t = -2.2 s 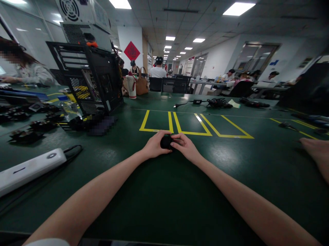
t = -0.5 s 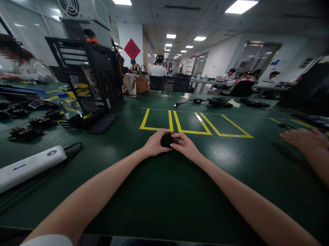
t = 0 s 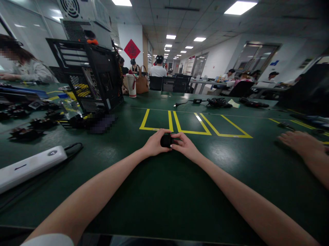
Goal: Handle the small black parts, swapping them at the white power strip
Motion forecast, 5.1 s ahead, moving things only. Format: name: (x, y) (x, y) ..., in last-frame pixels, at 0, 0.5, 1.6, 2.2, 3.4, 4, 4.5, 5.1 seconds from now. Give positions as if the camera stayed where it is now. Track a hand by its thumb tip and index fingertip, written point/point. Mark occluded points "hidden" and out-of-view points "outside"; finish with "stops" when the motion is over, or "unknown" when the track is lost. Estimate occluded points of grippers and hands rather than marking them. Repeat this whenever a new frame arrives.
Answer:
small black plastic part: (167, 140) (167, 141) (167, 140) (167, 140) (166, 139) (167, 140) (167, 145) (69, 191)
left hand: (170, 149)/(172, 133) (171, 149)/(172, 133) (171, 149)/(172, 133) (171, 149)/(172, 133) (169, 148)/(169, 132) (168, 147)/(166, 132) (169, 154)/(168, 135) (81, 200)/(82, 171)
right hand: (172, 146)/(173, 138) (172, 147)/(172, 137) (172, 146)/(171, 137) (172, 147)/(172, 138) (173, 147)/(173, 140) (175, 146)/(175, 136) (173, 153)/(171, 137) (60, 202)/(79, 176)

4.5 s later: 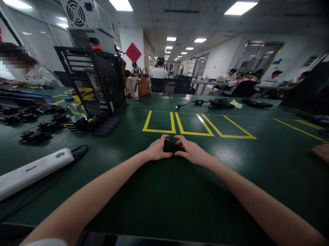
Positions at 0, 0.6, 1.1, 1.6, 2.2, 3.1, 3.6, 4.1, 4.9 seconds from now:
small black plastic part: (170, 146) (78, 190) (59, 193) (79, 182) (167, 139) stops
left hand: (173, 156)/(171, 137) (89, 199)/(90, 171) unknown
right hand: (176, 154)/(174, 138) (71, 201)/(87, 176) (54, 203)/(65, 182) (80, 188)/(85, 171) (172, 143)/(170, 135) (174, 144)/(173, 135) (175, 144)/(173, 135) (175, 144)/(174, 136) (175, 140)/(174, 136)

